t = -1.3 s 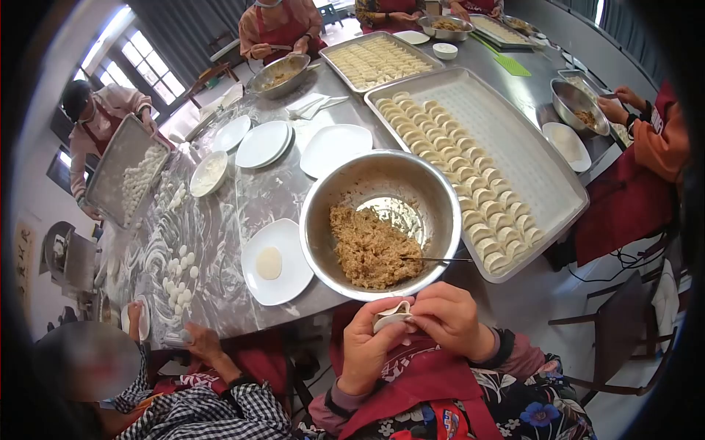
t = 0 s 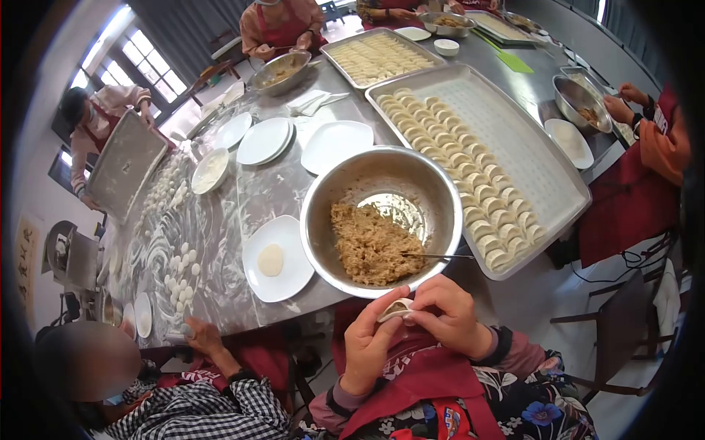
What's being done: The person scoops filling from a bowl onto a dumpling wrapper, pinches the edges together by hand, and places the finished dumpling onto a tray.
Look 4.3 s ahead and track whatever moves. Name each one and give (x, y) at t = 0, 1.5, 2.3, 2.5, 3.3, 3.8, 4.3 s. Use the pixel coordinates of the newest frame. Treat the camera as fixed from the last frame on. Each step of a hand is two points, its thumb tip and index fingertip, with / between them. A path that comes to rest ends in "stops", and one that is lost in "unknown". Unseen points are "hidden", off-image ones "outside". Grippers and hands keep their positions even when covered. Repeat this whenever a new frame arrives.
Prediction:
left hand: (398, 318)/(394, 290) (398, 309)/(381, 277) (404, 315)/(394, 282) (395, 313)/(382, 282) (393, 312)/(385, 282) (398, 316)/(392, 285) (398, 317)/(396, 289)
right hand: (410, 314)/(415, 305) (407, 308)/(409, 302) (408, 309)/(407, 300) (404, 308)/(405, 299) (404, 309)/(405, 302) (402, 310)/(396, 302) (401, 316)/(404, 308)

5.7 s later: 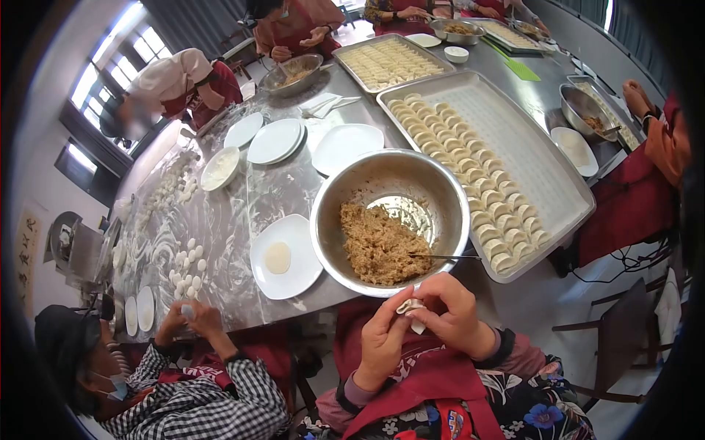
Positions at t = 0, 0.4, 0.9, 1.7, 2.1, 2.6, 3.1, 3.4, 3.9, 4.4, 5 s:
folded dumpling: (412, 311) (411, 310) (410, 309) (413, 310) (410, 309) (410, 309) (409, 307) (416, 310) (421, 324) (412, 317) (413, 331)
left hand: (409, 314)/(406, 286) (411, 314)/(402, 282) (409, 314)/(404, 283) (407, 312)/(401, 282) (402, 312)/(398, 285) (407, 313)/(398, 281) (407, 312)/(401, 280) (411, 315)/(410, 289) (413, 317)/(415, 301) (420, 329)/(416, 307) (402, 335)/(411, 305)
right hand: (414, 310)/(417, 296) (417, 311)/(420, 300) (412, 316)/(413, 307) (416, 304)/(421, 296) (410, 304)/(414, 297) (411, 304)/(412, 291) (409, 312)/(405, 289) (407, 320)/(394, 305) (410, 323)/(401, 319) (416, 328)/(407, 322) (407, 346)/(400, 332)

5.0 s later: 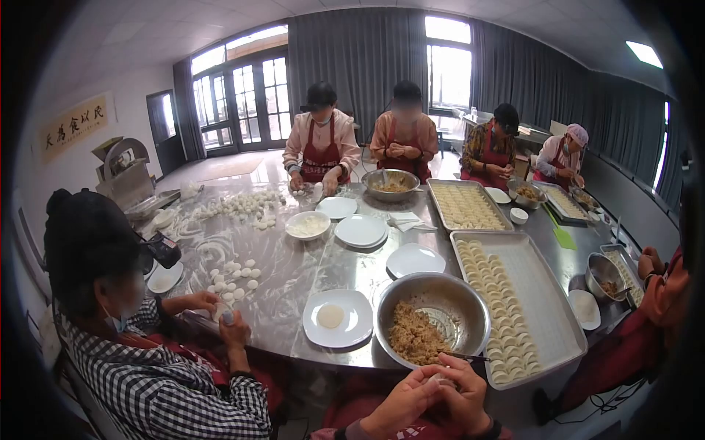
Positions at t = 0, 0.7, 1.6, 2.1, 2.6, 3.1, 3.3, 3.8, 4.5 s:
folded dumpling: (441, 381) (438, 378) (370, 366) (363, 357) (365, 356) (364, 357) (362, 358) (357, 358) (357, 358)
left hand: (431, 383)/(440, 369) (422, 370)/(442, 359) (355, 358)/(365, 355) (351, 351)/(365, 347) (354, 350)/(366, 345) (344, 349)/(361, 347) (340, 347)/(358, 347) stops
right hand: (436, 386)/(437, 374) (462, 390)/(468, 368) (436, 398)/(437, 395) (456, 366)/(461, 358) (461, 371)/(468, 365) (456, 368)/(455, 362) (454, 381)/(455, 381) (478, 395)/(480, 399) (481, 412)/(483, 415)

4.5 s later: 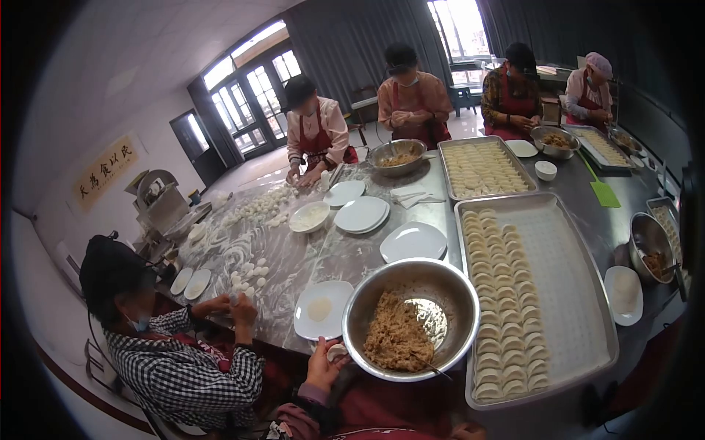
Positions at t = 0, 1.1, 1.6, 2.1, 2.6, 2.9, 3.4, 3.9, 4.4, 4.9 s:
folded dumpling: (337, 352) (340, 353) (338, 352) (324, 370) (370, 360) (383, 359) (371, 374) (370, 379) (368, 384) (366, 388)
left hand: (318, 338)/(336, 342) (322, 343)/(339, 342) (318, 342)/(337, 341) (288, 349)/(330, 350) (338, 340)/(384, 341) (349, 341)/(394, 344) (353, 346)/(395, 358) (368, 363)/(397, 375) (372, 374)/(399, 380) (352, 364)/(389, 373)
right hand: (455, 430)/(456, 434) (415, 414)/(409, 423) (417, 413)/(411, 421) (365, 389)/(368, 374) (381, 358)/(379, 346) (388, 356)/(387, 345) (380, 377)/(375, 367) (371, 389)/(370, 381) (369, 401)/(372, 398) (368, 394)/(363, 386)

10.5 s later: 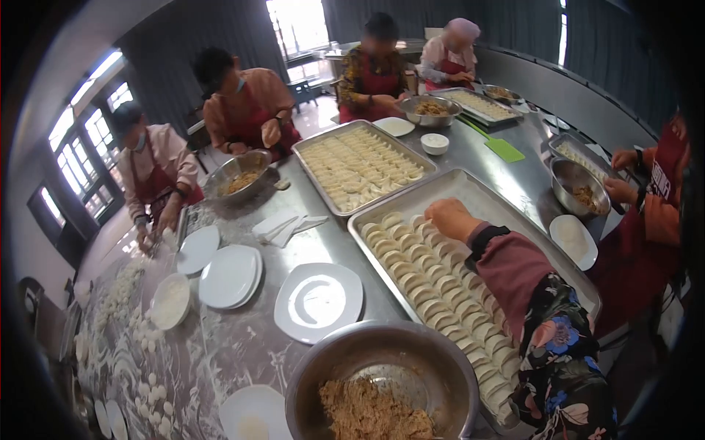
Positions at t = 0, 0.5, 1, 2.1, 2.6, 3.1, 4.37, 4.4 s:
round dumpling wrapper: (252, 429) (252, 429) hidden (276, 438) outside outside outside outside
metal filling spatula: hidden (450, 437) outside (446, 436) outside outside outside outside

